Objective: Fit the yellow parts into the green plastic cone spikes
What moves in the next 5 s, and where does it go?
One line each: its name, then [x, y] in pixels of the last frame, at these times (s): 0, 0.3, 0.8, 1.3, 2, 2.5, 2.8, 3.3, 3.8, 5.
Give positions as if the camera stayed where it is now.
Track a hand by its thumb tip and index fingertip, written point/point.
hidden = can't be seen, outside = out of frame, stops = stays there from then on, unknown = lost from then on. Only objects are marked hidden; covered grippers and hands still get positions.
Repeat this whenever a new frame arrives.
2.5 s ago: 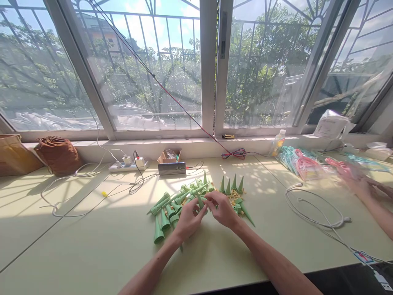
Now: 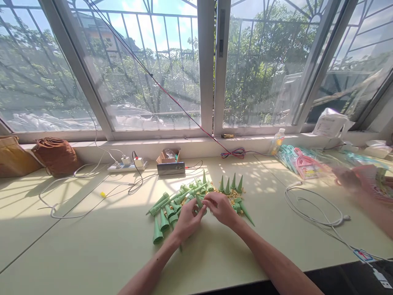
left hand: [206, 206]/[204, 209] [207, 206]/[205, 207] [207, 207]/[206, 203] [208, 207]/[206, 203] [209, 208]/[207, 203] [209, 208]/[207, 204] [208, 208]/[206, 203] [207, 207]/[201, 212] [207, 206]/[200, 211] [205, 201]/[206, 200]

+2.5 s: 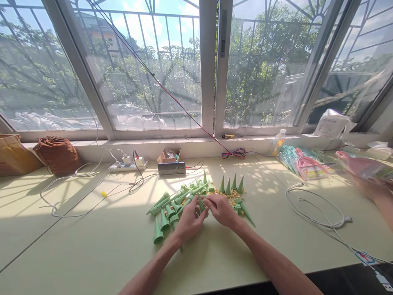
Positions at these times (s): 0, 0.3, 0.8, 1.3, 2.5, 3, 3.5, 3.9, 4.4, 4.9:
small yellow part: hidden hidden hidden [207, 205] [206, 200] [207, 200] [206, 200] [207, 199] [210, 194] [210, 195]
left hand: [209, 208]/[207, 204] [209, 208]/[207, 204] [207, 207]/[201, 212] [207, 206]/[201, 211] [206, 201]/[206, 201] [208, 205]/[206, 206] [207, 204]/[205, 207] [208, 206]/[208, 202] stops
right hand: [205, 200]/[209, 210] [205, 200]/[208, 209] [206, 200]/[209, 210] [208, 198]/[210, 207] [207, 199]/[202, 200] [208, 198]/[210, 208] [207, 197]/[214, 208] [208, 196]/[214, 209] [211, 192]/[215, 206] [212, 192]/[217, 204]

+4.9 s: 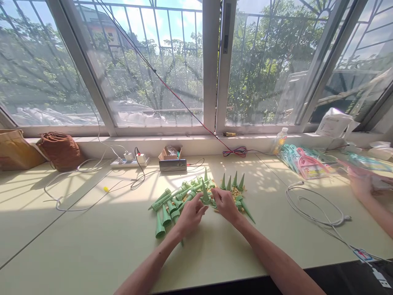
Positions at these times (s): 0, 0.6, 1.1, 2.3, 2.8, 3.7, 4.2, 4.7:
left hand: [208, 205]/[208, 199] [207, 204]/[206, 198] [209, 202]/[207, 198] [203, 199]/[202, 189] [201, 192]/[200, 207] [205, 199]/[201, 206] [207, 198]/[204, 199] [202, 192]/[203, 197]
right hand: [212, 189]/[217, 201] [213, 189]/[217, 201] [211, 190]/[215, 201] [210, 192]/[212, 201] [210, 192]/[212, 200] [209, 193]/[213, 202] [209, 193]/[208, 194] [211, 193]/[208, 193]

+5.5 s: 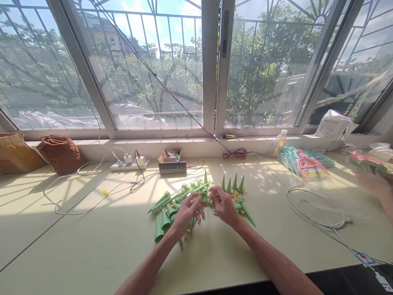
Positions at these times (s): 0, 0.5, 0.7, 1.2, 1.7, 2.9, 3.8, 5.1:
left hand: [202, 196]/[203, 196] [205, 201]/[207, 196] [207, 202]/[207, 196] [202, 195]/[204, 204] [206, 200]/[205, 203] [201, 194]/[207, 211] [204, 198]/[206, 211] [206, 201]/[203, 200]

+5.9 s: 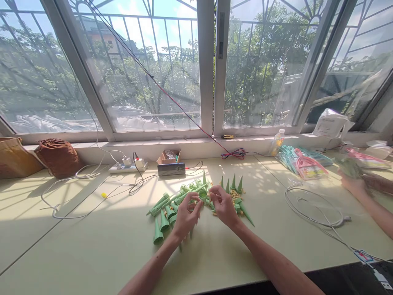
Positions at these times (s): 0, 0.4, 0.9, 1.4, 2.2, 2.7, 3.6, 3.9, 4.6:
left hand: [203, 201]/[201, 198] [199, 196]/[204, 211] [200, 198]/[203, 212] [204, 206]/[204, 201] [199, 197]/[203, 217] [201, 199]/[205, 216] [207, 207]/[202, 212] [206, 207]/[202, 211] [202, 197]/[201, 205]

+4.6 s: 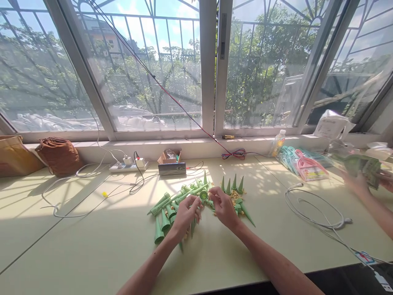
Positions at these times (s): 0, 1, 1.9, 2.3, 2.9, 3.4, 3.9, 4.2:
green plastic cone spike: [204, 197] [206, 202] [206, 200] [205, 200] [208, 207] [205, 200] [203, 202] [202, 203]
left hand: [203, 197]/[201, 205] [205, 203]/[209, 204] [206, 206]/[206, 204] [202, 197]/[207, 217] [211, 208]/[206, 217] [211, 208]/[206, 212] [198, 194]/[205, 217] [201, 196]/[208, 217]

